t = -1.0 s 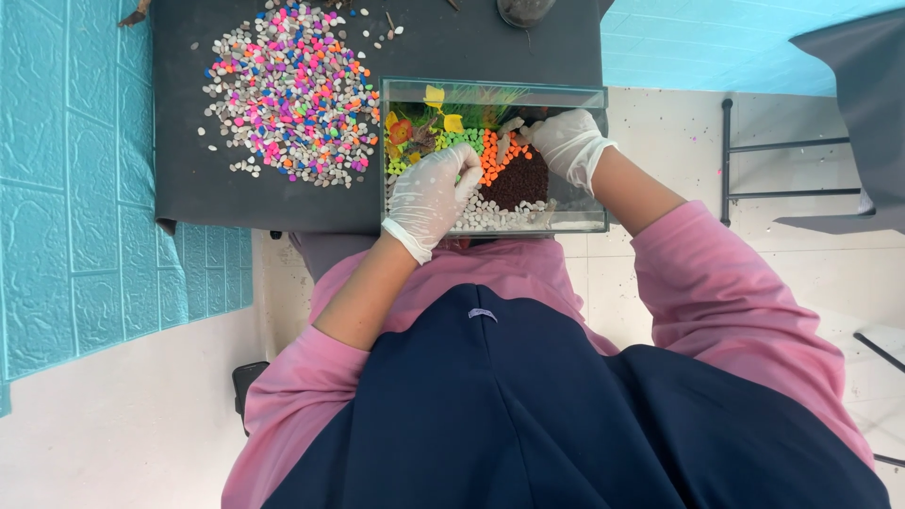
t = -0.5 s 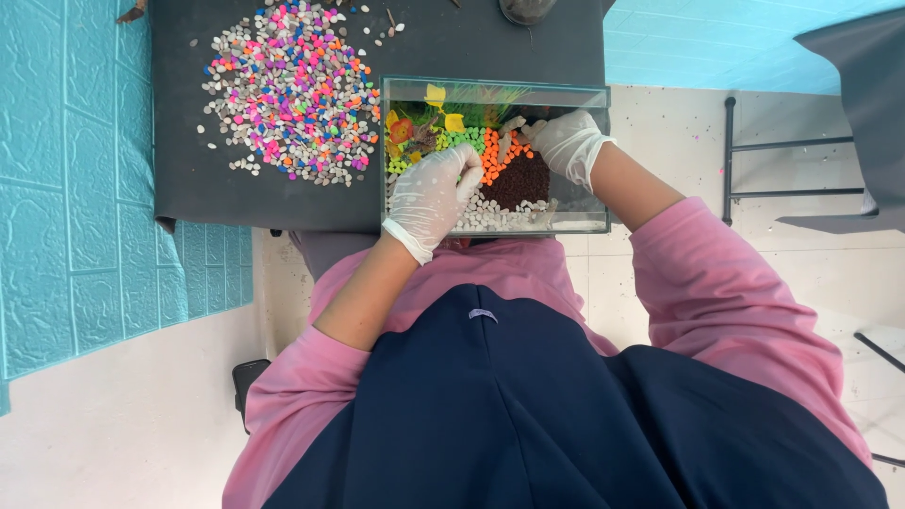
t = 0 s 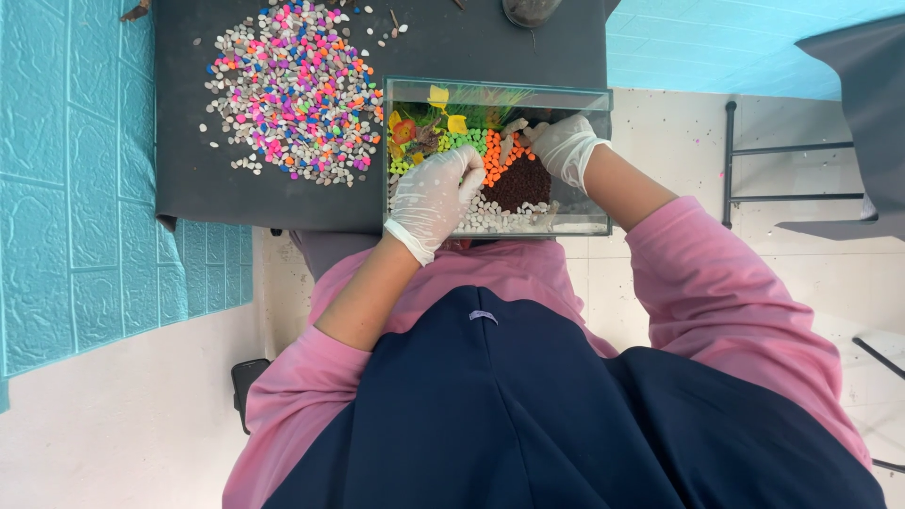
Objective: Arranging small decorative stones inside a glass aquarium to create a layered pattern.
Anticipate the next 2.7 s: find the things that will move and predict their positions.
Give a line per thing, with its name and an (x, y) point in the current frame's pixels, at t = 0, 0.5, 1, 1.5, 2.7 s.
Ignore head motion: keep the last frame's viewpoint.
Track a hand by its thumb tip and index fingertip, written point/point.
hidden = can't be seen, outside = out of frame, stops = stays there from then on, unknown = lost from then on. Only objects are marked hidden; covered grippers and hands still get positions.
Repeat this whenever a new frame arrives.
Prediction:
left hand: (483, 172)/(476, 175) (486, 173)/(474, 178) (335, 104)/(334, 98) (313, 165)/(313, 159) (325, 163)/(311, 159)
right hand: (533, 144)/(549, 148) (535, 155)/(558, 156) (497, 201)/(496, 191) (496, 199)/(495, 191) (507, 199)/(501, 191)

